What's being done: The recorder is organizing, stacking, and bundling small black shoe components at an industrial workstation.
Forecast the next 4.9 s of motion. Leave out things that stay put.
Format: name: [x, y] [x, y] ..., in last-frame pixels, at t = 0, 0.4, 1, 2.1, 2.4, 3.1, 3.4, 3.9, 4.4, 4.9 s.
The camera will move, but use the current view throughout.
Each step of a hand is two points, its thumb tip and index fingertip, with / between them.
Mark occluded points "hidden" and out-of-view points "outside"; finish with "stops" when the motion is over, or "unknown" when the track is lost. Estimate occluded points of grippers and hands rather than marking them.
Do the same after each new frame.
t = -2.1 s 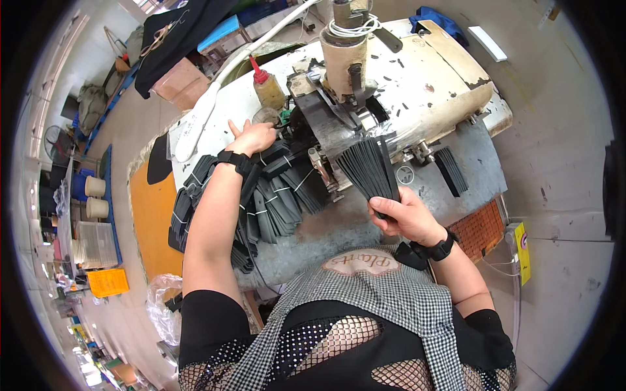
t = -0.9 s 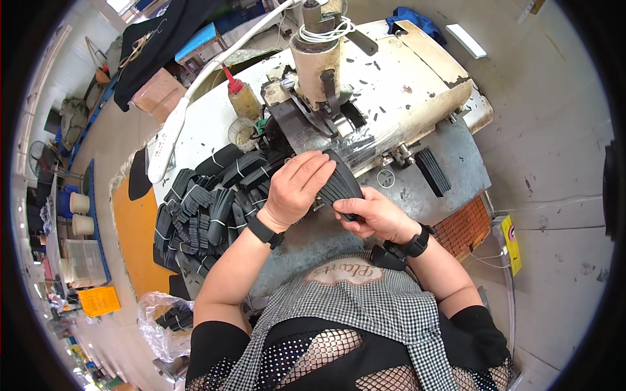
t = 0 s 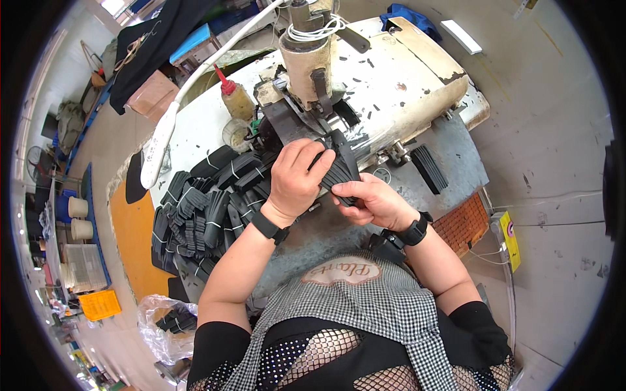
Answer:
stack of black strips: [339, 168] [333, 177] [330, 182] [334, 179] [335, 185] [350, 178] [352, 178] [354, 179] [367, 173] [369, 182]
single black strip: hidden hidden hidden hidden hidden hidden hidden [319, 167] [332, 179] [330, 186]
left hand: [318, 169]/[328, 153] [310, 177]/[322, 160] [309, 182]/[319, 162] [335, 173]/[344, 163] [325, 182]/[338, 164] [329, 183]/[342, 180] [327, 182]/[343, 176] [325, 178]/[331, 182] [319, 182]/[335, 191] [315, 179]/[327, 193]
right hand: [338, 187]/[339, 200] [328, 204]/[333, 216] [326, 212]/[328, 213] [342, 208]/[338, 194] [350, 208]/[336, 206] [376, 198]/[342, 199] [384, 195]/[346, 199] [381, 198]/[350, 190] [392, 189]/[358, 183] [391, 202]/[355, 197]

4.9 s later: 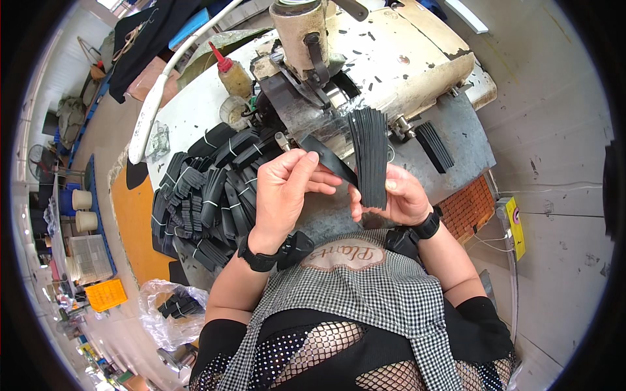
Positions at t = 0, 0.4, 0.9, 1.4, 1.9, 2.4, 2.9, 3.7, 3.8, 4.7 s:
stack of black strips: [371, 156] [371, 159] [365, 150] [369, 162] [380, 169] [381, 175] [378, 179] [387, 173] [391, 173] [407, 172]
single black strip: [329, 160] [319, 165] [279, 157] [306, 169] [334, 172] [342, 180] [341, 190] [346, 190] [349, 195] [355, 216]
left hand: [313, 153]/[325, 168] [298, 151]/[306, 166] [261, 140]/[265, 152] [289, 153]/[289, 156] [312, 167]/[319, 151] [325, 177]/[329, 165] [325, 177]/[331, 179] [327, 178]/[334, 178] [330, 185]/[336, 181] [331, 239]/[347, 227]
right hand: [394, 179]/[356, 173] [386, 183]/[352, 173] [376, 176]/[355, 165] [375, 192]/[353, 167] [387, 206]/[358, 175] [386, 216]/[359, 179] [387, 217]/[359, 185] [402, 206]/[370, 186] [405, 208]/[372, 189] [413, 211]/[381, 186]

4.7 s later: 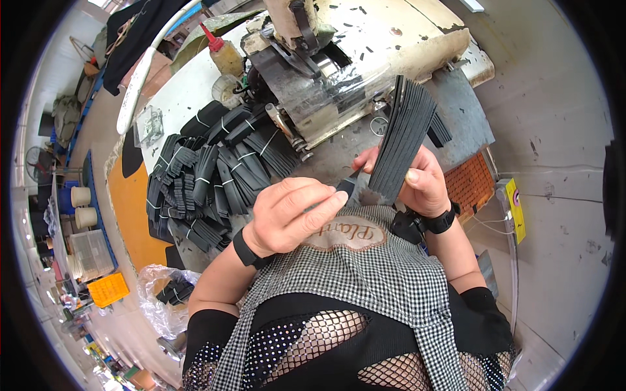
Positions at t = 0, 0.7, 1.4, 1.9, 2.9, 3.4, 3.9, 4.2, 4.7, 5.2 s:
stack of black strips: [402, 137] [395, 135] [380, 141] [376, 137] [386, 143] [390, 136] [389, 139] [385, 140] [383, 145] [383, 146]
single black strip: [348, 184] [339, 171] [335, 167] [333, 166] [342, 170] [334, 177] [332, 182] [334, 187] [333, 192] [331, 192]
left hand: [325, 209]/[340, 195] [312, 174]/[312, 161] [322, 177]/[320, 159] [322, 176]/[320, 162] [321, 187]/[326, 178] [315, 173]/[312, 164] [316, 173]/[314, 167] [325, 179]/[324, 174] stops
right hand: [409, 177]/[375, 153] [401, 173]/[371, 146] [382, 176]/[363, 148] [379, 172]/[361, 146] [383, 186]/[367, 150] [388, 173]/[375, 143] [386, 175]/[372, 147] [383, 175]/[372, 147] stops

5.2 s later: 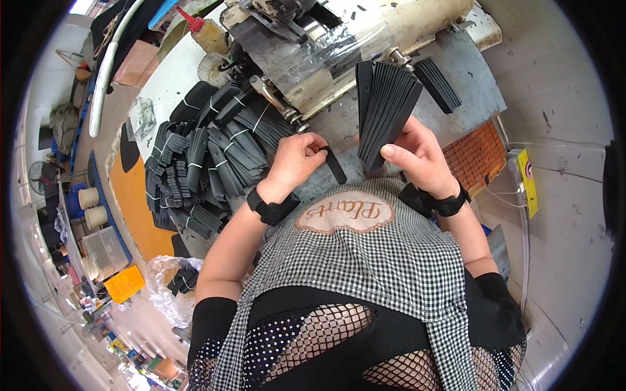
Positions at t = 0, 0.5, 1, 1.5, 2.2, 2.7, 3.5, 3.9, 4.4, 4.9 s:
stack of black strips: [384, 112] [383, 114] [382, 114] [382, 114] [384, 114] [382, 117] [374, 123] [350, 140] [343, 139] [342, 110]
single black strip: [334, 165] [333, 163] [333, 163] [333, 163] [340, 165] [345, 160] [349, 144] stops
left hand: [323, 155]/[322, 146] [324, 154]/[318, 144] [324, 157]/[321, 145] [325, 156]/[317, 142] [326, 162]/[321, 153] [321, 165]/[313, 157] [340, 152]/[329, 127] [353, 112]/[344, 58] [347, 105]/[355, 62] [354, 74]/[362, 44]
right hand: [384, 150]/[370, 119] [383, 151]/[369, 116] [382, 151]/[368, 115] [382, 150]/[369, 116] [383, 151]/[370, 115] [384, 153]/[370, 117] [379, 156]/[364, 119] [374, 173]/[343, 154] [371, 155]/[339, 151] [342, 152]/[340, 153]

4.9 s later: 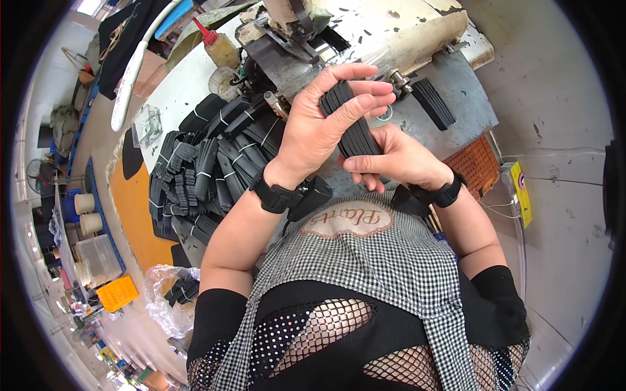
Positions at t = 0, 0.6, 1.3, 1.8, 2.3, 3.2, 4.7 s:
stack of black strips: [350, 127] [332, 125] [326, 130] [343, 117] [344, 93] [325, 109] [331, 100]
left hand: [363, 95]/[370, 69] [302, 81]/[320, 58] [315, 112]/[321, 79] [310, 121]/[328, 114] [223, 98]/[226, 86] [308, 103]/[316, 78] [309, 101]/[318, 84]
right hand: [348, 166]/[346, 167] [351, 142]/[345, 165] [341, 157]/[348, 160] [356, 127]/[341, 141] [365, 110]/[354, 132] [329, 114]/[330, 141] unknown

